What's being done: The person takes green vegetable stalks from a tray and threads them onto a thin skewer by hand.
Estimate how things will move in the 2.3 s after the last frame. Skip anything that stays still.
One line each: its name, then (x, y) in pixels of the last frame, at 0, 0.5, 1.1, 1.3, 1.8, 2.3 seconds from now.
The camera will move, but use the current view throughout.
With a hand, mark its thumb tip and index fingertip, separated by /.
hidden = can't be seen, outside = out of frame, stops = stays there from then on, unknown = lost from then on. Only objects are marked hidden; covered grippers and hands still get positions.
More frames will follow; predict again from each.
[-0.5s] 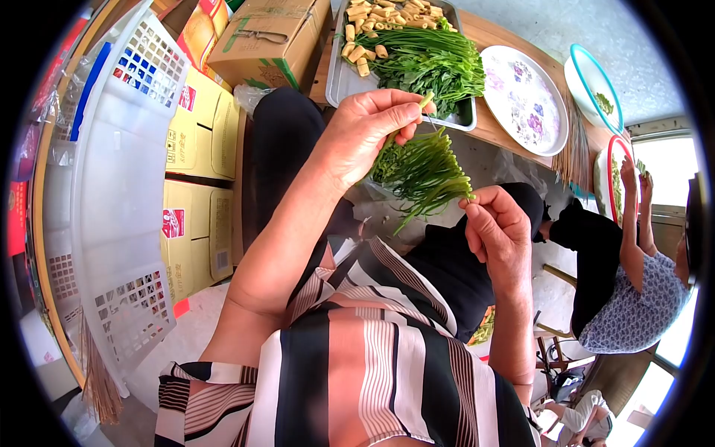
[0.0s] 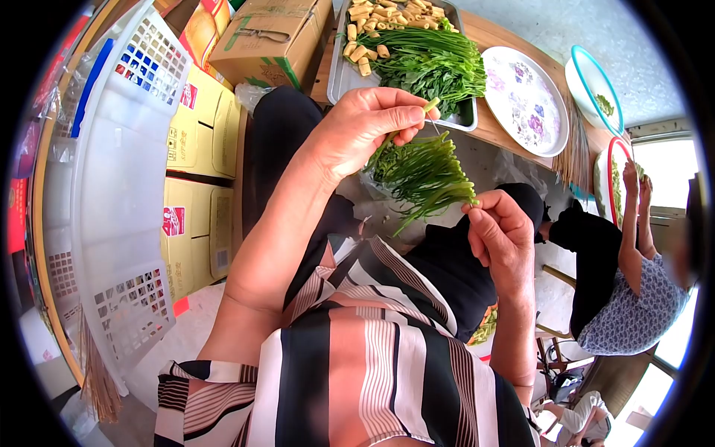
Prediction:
skewer of green stalks: (437, 174) (436, 178) (460, 175) (467, 169) (464, 177) (462, 174)
left hand: (418, 113)/(430, 110) (423, 116)/(434, 116) (479, 163)/(492, 148) (498, 152)/(506, 135) (500, 171)/(507, 157) (507, 159)/(507, 143)
right hand: (474, 209)/(468, 211) (476, 212)/(468, 213) (515, 205)/(500, 206) (523, 205)/(510, 206) (519, 209)/(509, 214) (514, 185)/(526, 175)

